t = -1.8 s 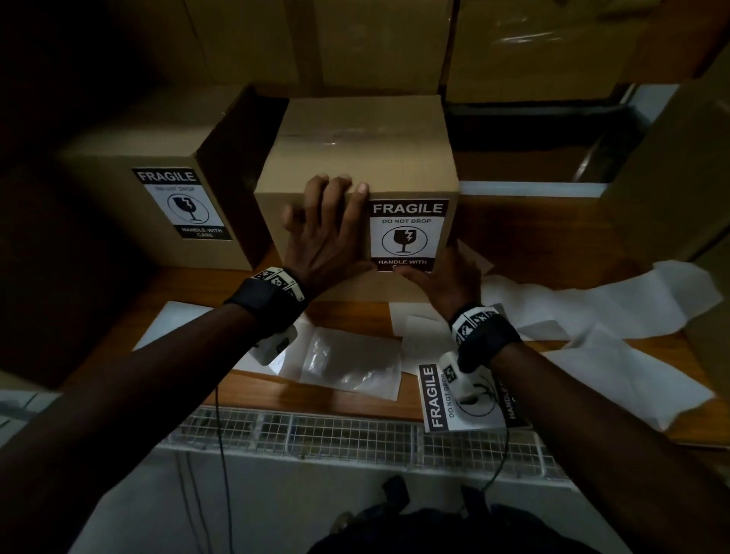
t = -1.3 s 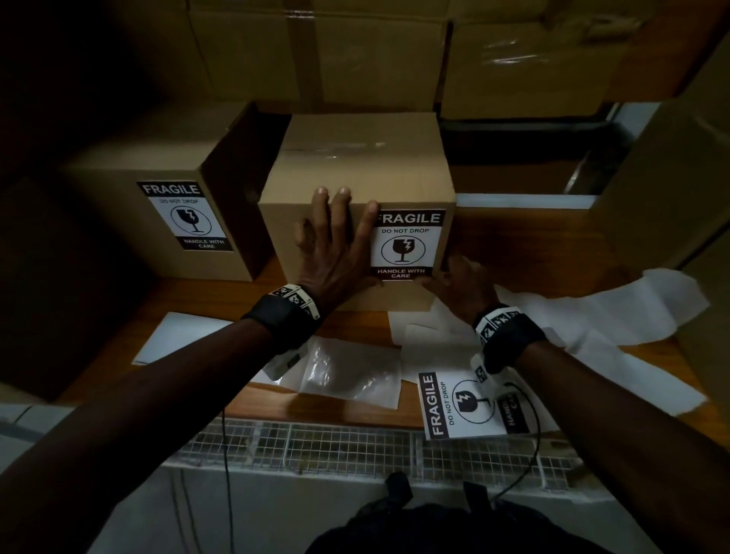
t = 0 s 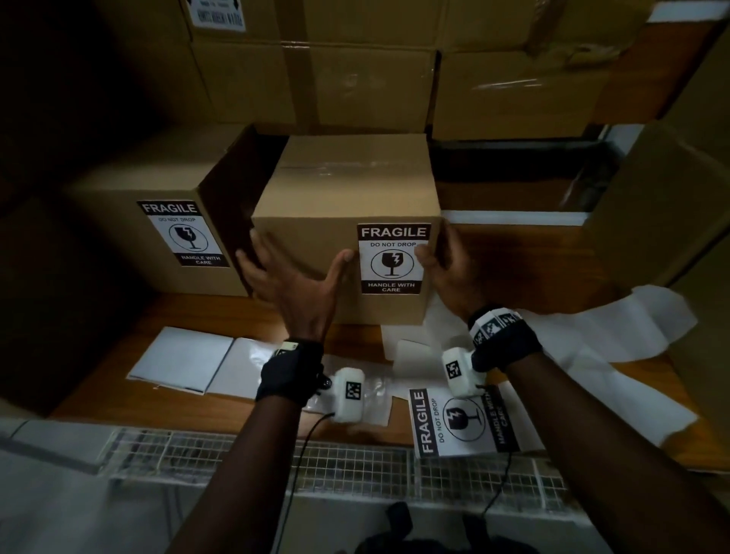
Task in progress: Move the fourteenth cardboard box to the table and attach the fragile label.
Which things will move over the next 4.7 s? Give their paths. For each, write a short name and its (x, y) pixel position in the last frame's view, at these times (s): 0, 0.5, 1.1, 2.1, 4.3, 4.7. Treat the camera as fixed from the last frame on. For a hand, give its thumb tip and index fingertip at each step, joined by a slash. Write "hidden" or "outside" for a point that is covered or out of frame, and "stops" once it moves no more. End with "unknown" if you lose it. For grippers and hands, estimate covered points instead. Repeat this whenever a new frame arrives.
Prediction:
cardboard box with fragile label: (349, 224) (349, 224) (351, 225) (371, 211) (133, 84) (140, 85)
left hand: (351, 251)/(259, 232) (369, 291)/(282, 260) (359, 295)/(278, 259) (300, 266)/(280, 228) (62, 203)/(21, 159) (78, 196)/(47, 169)
right hand: (416, 246)/(432, 220) (409, 285)/(415, 262) (414, 293)/(416, 269) (412, 269)/(425, 235) (142, 172)/(180, 146) (162, 185)/(188, 155)

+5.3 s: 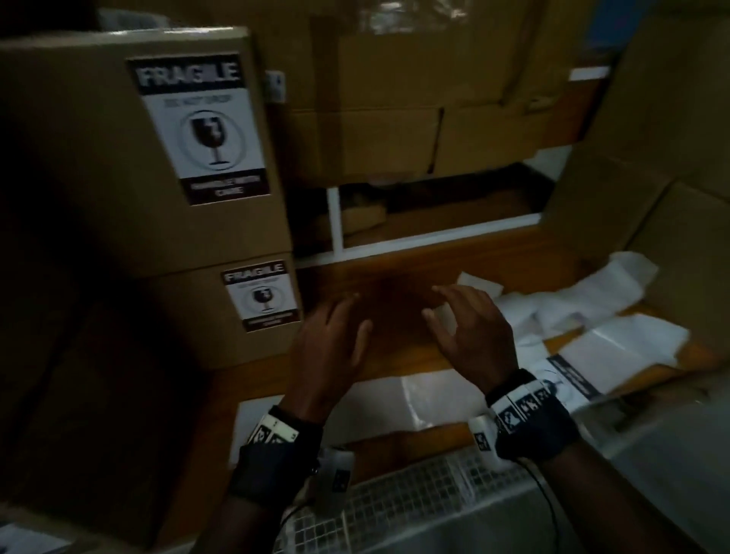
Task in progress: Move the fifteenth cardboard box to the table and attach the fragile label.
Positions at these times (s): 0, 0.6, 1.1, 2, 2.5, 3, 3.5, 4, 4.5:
taped cardboard box: hidden outside outside outside outside (548, 212) (459, 253) (439, 260) (445, 256)
left hand: (369, 326)/(360, 301) outside outside outside outside (562, 254)/(503, 226) (457, 283)/(398, 265) (414, 267)/(361, 250) (419, 288)/(385, 268)
right hand: (427, 311)/(433, 292) outside outside outside outside (720, 254)/(703, 224) (572, 281)/(544, 257) (496, 318)/(495, 293) (516, 279)/(533, 259)

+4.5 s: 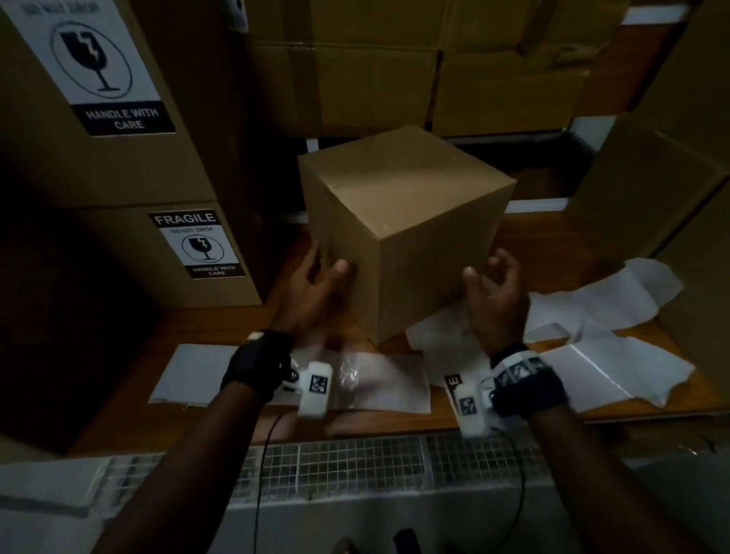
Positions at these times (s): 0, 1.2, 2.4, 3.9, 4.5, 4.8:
taped cardboard box: (401, 231) (384, 224) stops
fragile label sticker: (468, 396) (468, 396) (468, 396) (484, 401) stops
left hand: (345, 261)/(325, 235) (338, 244)/(316, 220) (314, 359)/(312, 345) (455, 413)/(430, 377) (453, 404)/(441, 383) (445, 395)/(441, 383)
right hand: (468, 269)/(499, 248) (454, 249)/(471, 216) (384, 343)/(385, 335) (461, 396)/(442, 380) (463, 385)/(460, 381) (468, 379)/(466, 380)

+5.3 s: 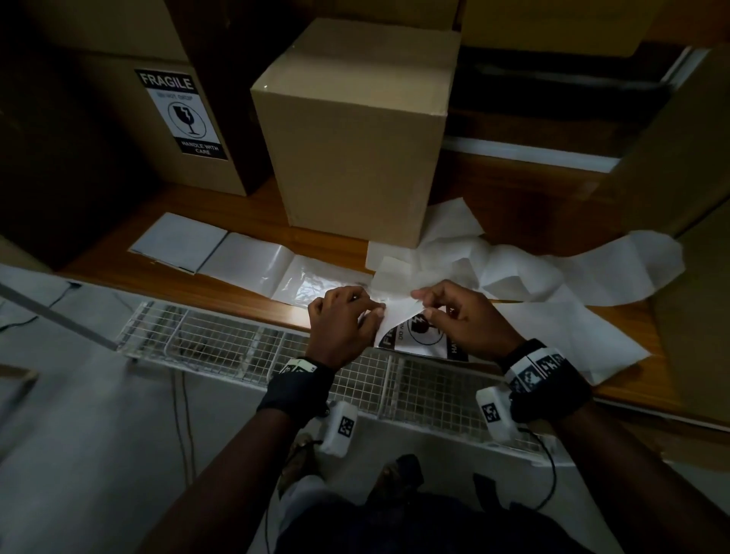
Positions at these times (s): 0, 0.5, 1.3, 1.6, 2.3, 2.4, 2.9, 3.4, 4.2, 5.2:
fragile label sticker: (416, 328) (478, 327) (479, 263) (408, 238) (376, 182) (379, 177) (374, 158) stops
left hand: (381, 310)/(380, 308) (392, 322)/(380, 315) (384, 288)/(384, 284) (389, 211)/(377, 192) (359, 149)/(358, 147) (362, 145)/(361, 145) (369, 121)/(359, 124) (366, 110)/(360, 121) (368, 111)/(357, 122) (391, 117)/(364, 96)
right hand: (426, 311)/(426, 309) (509, 287)/(509, 280) (520, 209)/(518, 196) (452, 192)/(448, 184) (429, 153)/(429, 149) (433, 148)/(433, 147) (428, 131)/(436, 136) (426, 127)/(428, 129) (426, 125)/(433, 133) (439, 128)/(447, 99)

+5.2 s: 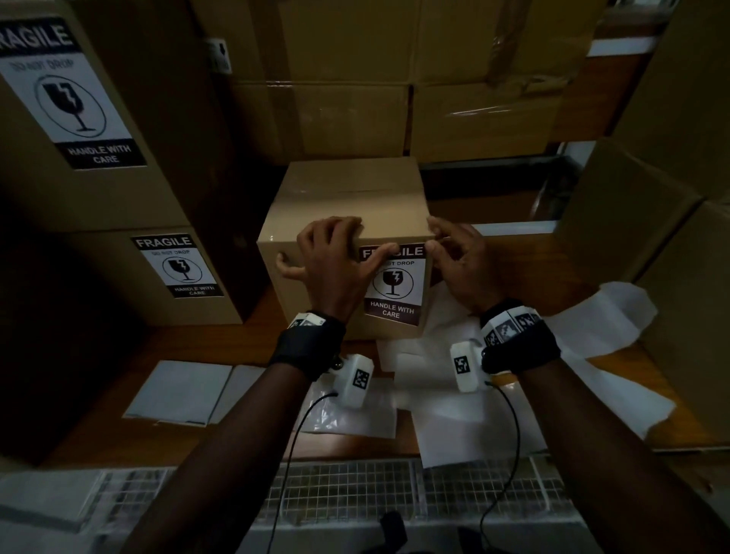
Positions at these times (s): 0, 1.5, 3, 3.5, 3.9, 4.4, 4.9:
left hand: (392, 243)/(359, 227) (378, 292)/(349, 228) (373, 270)/(275, 249) unknown
right hand: (431, 242)/(431, 218) (407, 254)/(431, 215) (410, 270)/(412, 269) (411, 299)/(416, 278) (391, 291)/(409, 285) (406, 307)/(415, 289) (414, 303)/(420, 293)

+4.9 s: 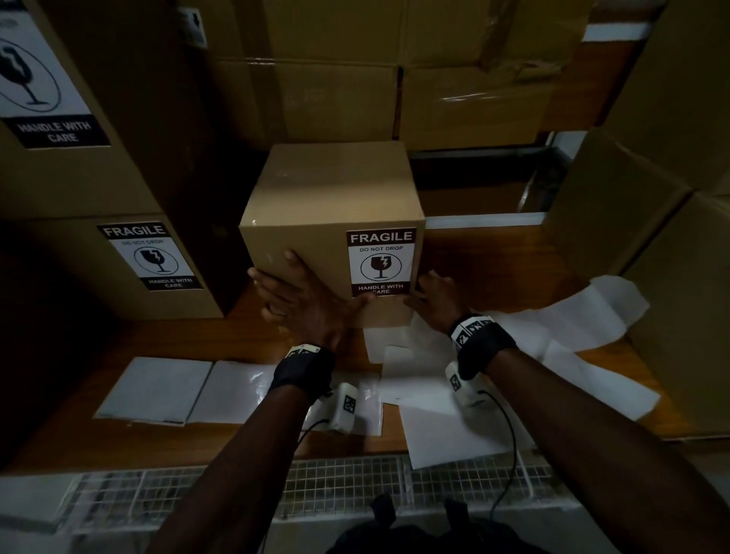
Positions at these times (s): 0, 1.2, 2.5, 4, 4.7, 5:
taped cardboard box: (334, 231) (334, 231) (333, 229) (268, 144) hidden hidden
fragile label sticker: (381, 263) (379, 260) (379, 260) (349, 132) hidden hidden
left hand: (377, 287)/(278, 253) (365, 272)/(329, 209) (333, 218)/(330, 207) (159, 230)/(117, 133) unknown
right hand: (402, 296)/(408, 285) (400, 276)/(423, 202) (404, 214)/(414, 201) (369, 232)/(401, 141) unknown

